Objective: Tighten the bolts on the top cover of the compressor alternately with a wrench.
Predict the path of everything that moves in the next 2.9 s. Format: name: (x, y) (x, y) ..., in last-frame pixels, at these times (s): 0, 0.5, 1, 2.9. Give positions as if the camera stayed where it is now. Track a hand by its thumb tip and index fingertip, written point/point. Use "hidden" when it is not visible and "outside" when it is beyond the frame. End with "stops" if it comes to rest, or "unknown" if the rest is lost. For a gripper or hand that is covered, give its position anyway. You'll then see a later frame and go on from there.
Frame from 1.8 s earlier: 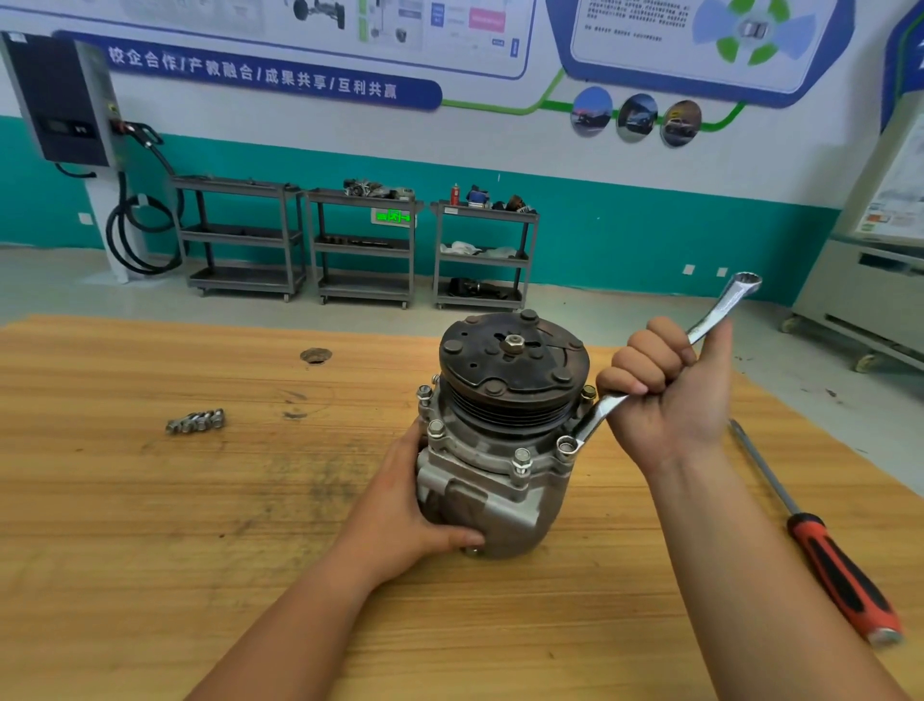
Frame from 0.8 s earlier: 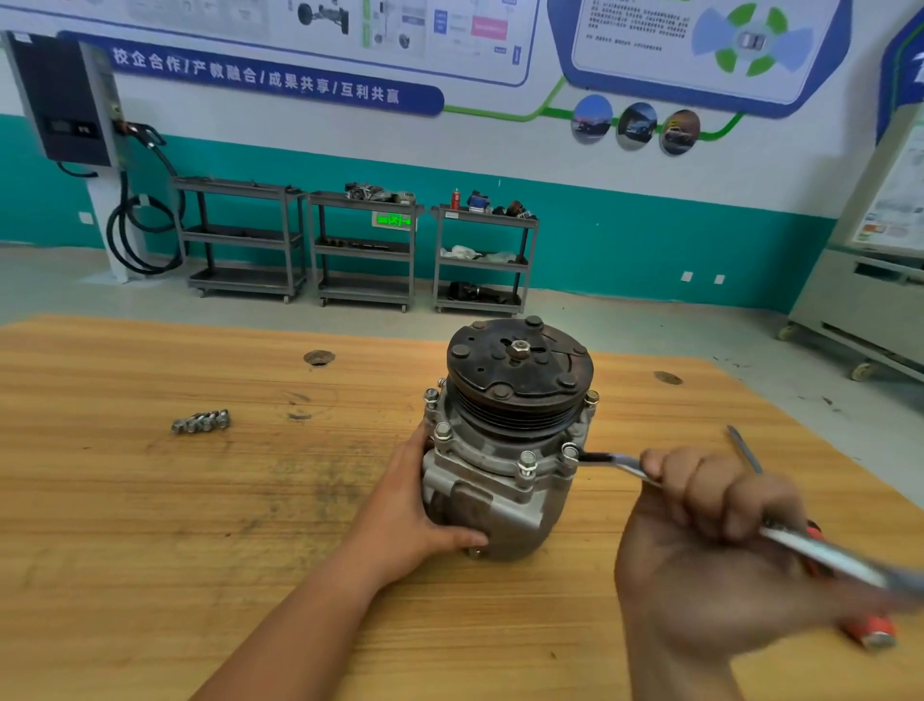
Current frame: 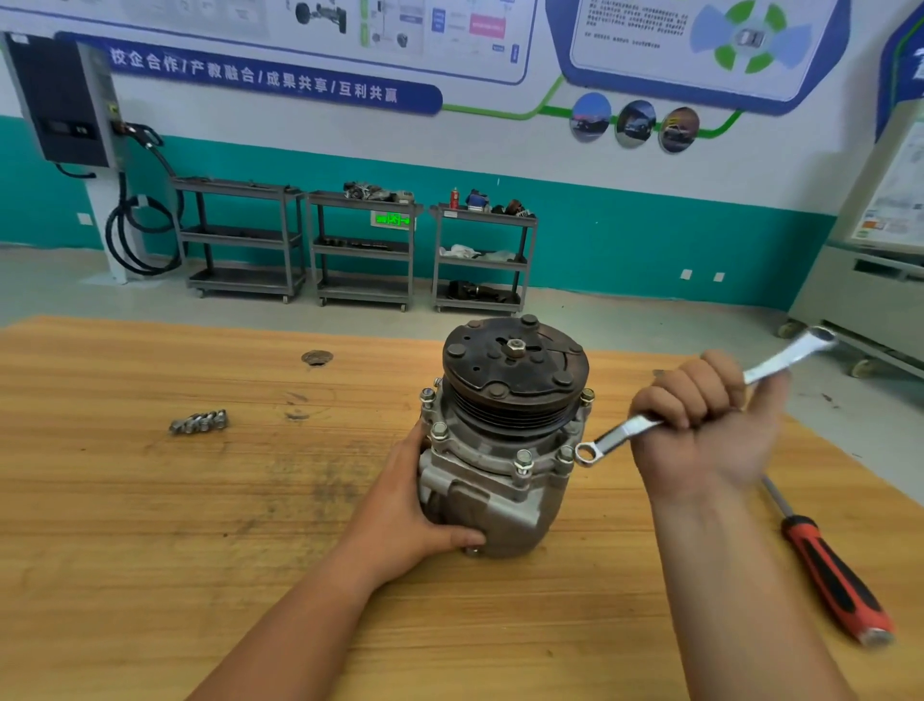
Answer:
silver double-ended ring wrench: (703, 396) (685, 413) (599, 588) (676, 408)
right hand: (765, 355)/(730, 404) (779, 383)/(720, 424) (570, 582)/(540, 553) (758, 378)/(703, 424)

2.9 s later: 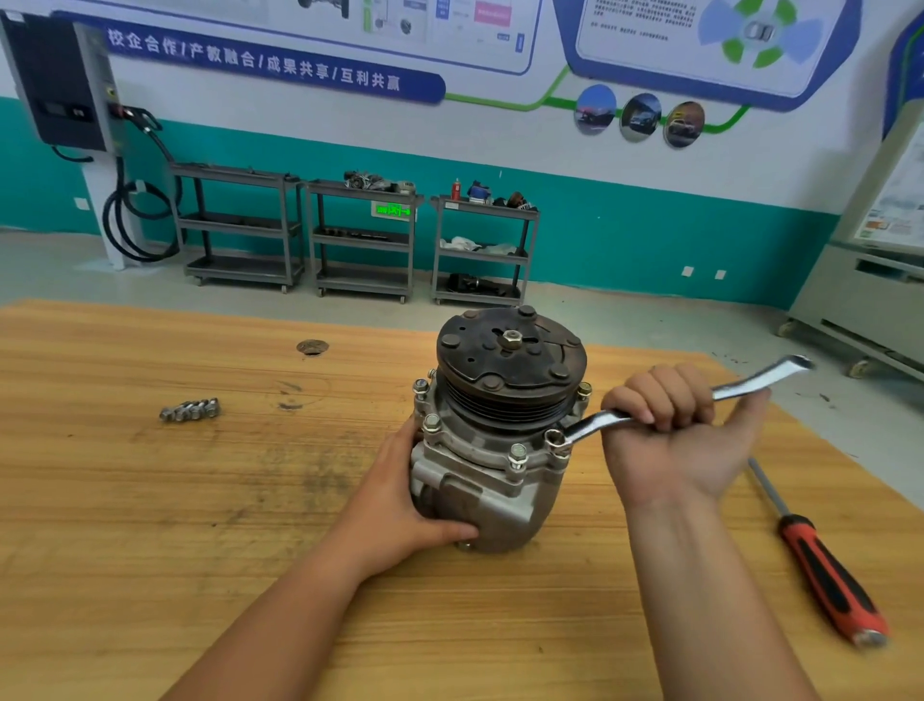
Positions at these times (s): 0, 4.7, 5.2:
silver double-ended ring wrench: (676, 403) (767, 405) (666, 374)
left hand: (477, 533)/(432, 410) (483, 535)/(439, 430) (488, 537)/(444, 426)
right hand: (761, 374)/(703, 421) (851, 398)/(764, 420) (713, 333)/(683, 383)

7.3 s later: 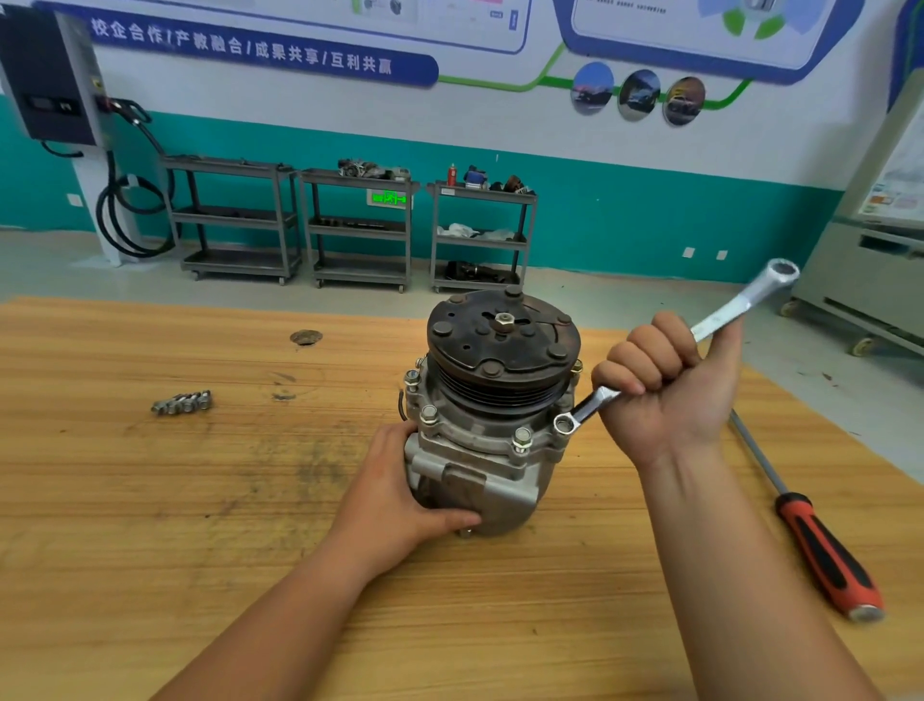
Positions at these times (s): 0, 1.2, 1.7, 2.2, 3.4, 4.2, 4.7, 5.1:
silver double-ended ring wrench: (673, 347) hidden hidden (794, 416) (812, 547) (632, 560) (692, 547) (644, 527)
metal compressor with black pulley: (491, 413) (491, 414) (493, 415) (502, 413) (514, 419) (506, 416) (507, 406) (507, 406)
left hand: (481, 520)/(433, 420) (479, 519)/(434, 426) (484, 518)/(430, 420) (491, 511)/(426, 428) (605, 497)/(582, 372) (594, 449)/(593, 370) (529, 533)/(538, 426) (367, 412)/(340, 371)

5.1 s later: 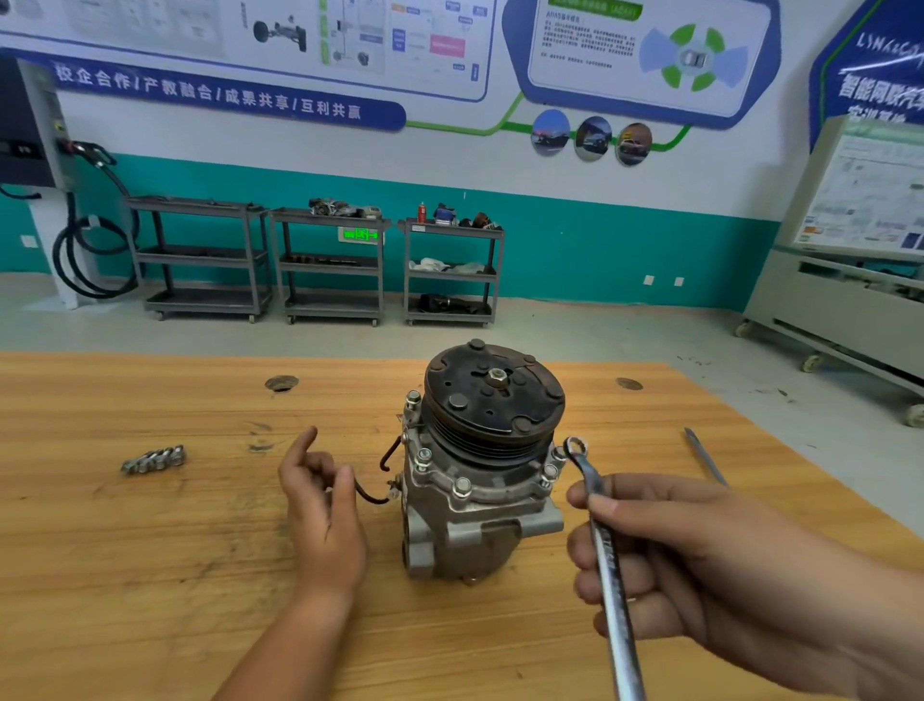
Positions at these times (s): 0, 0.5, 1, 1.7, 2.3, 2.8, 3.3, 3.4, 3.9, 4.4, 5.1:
silver double-ended ring wrench: (609, 574) (672, 428) (657, 433) (527, 576) (677, 447) (653, 431) (636, 410) (651, 423) (528, 583) (653, 612) (654, 425)
left hand: (348, 466)/(320, 426) (450, 549)/(388, 431) (467, 568)/(402, 437) (446, 536)/(403, 448) (443, 540)/(403, 471) (443, 537)/(407, 480) (443, 537)/(403, 482) stops
right hand: (595, 523)/(555, 518) (623, 446)/(607, 465) (601, 446)/(592, 468) (537, 527)/(505, 546) (633, 451)/(606, 461) (600, 455)/(575, 469) (581, 437)/(553, 450) (587, 445)/(578, 468) (526, 467)/(511, 491) (594, 556)/(565, 565) (608, 448)/(563, 441)

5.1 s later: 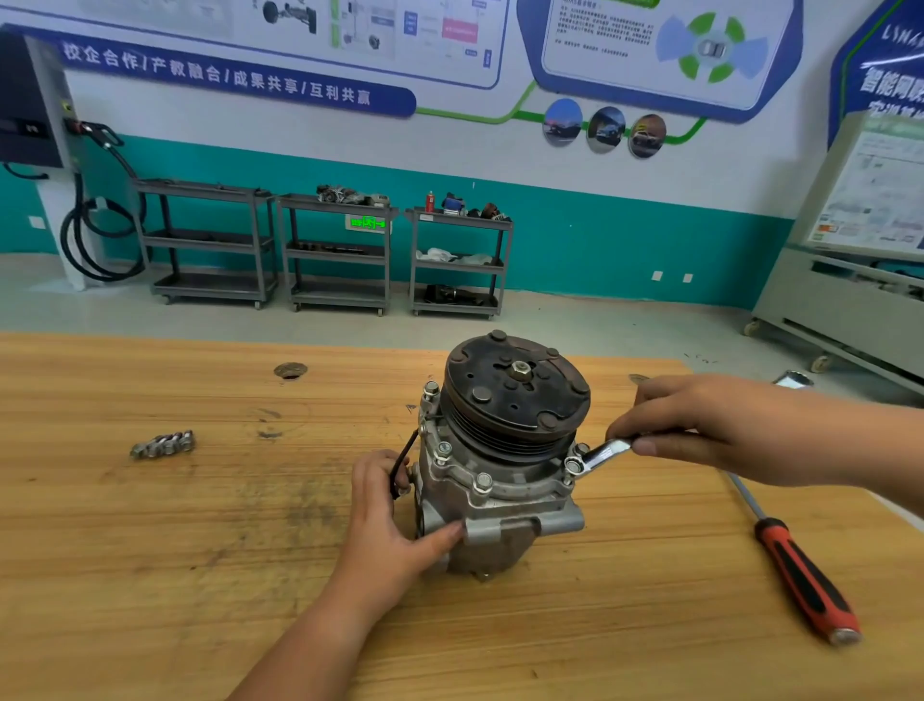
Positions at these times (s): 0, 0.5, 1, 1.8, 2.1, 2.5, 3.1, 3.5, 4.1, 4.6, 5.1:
silver double-ended ring wrench: (684, 423) (654, 571) (454, 583) (721, 449) (690, 428) (735, 536) (427, 529) (647, 593) (679, 420) (540, 584) (465, 576)
left hand: (460, 531)/(415, 467) (460, 529)/(415, 463) (462, 529)/(420, 472) (462, 534)/(420, 466) (477, 551)/(425, 464) (476, 546)/(421, 459) (467, 517)/(423, 442) (477, 544)/(423, 445) (479, 545)/(424, 443) (475, 542)/(425, 445) (457, 529)/(426, 444)
right hand: (636, 447)/(585, 437) (603, 507)/(610, 542) (495, 532)/(471, 514) (673, 453)/(624, 456) (625, 440)/(600, 452) (625, 486)/(647, 521) (492, 459)/(463, 474) (593, 545)/(541, 544) (609, 440)/(614, 461) (547, 492)/(527, 529) (533, 499)/(472, 506)

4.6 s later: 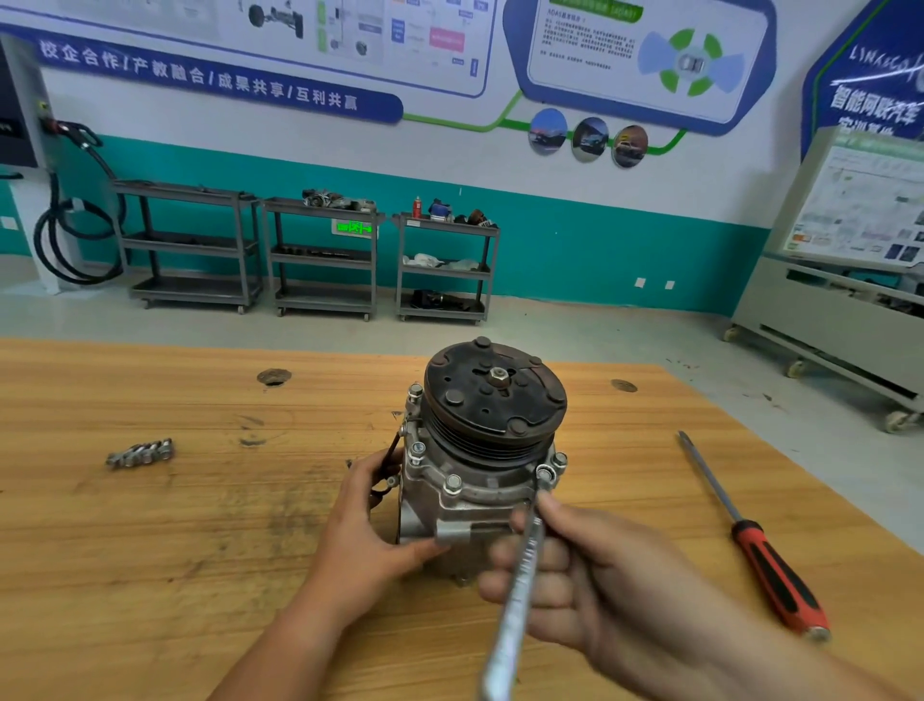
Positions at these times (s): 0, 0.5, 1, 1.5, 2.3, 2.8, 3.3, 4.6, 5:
silver double-ended ring wrench: (520, 590) (445, 584) (705, 533) (693, 486) (598, 591) (418, 475) (528, 570) (565, 579) (400, 509)
left hand: (458, 549)/(409, 452) (440, 536)/(410, 452) (458, 552)/(408, 447) (462, 554)/(407, 445) (462, 552)/(406, 448) (437, 516)/(411, 461) (457, 558)/(407, 453) (458, 559)/(410, 450) (438, 511)/(407, 462)
right hand: (528, 499)/(507, 535) (512, 506)/(453, 513) (634, 499)/(595, 512) (629, 479)/(586, 485) (570, 521)/(574, 569) (500, 439)/(452, 439) (485, 540)/(460, 549) (544, 506)/(545, 568) (455, 476)/(415, 466)

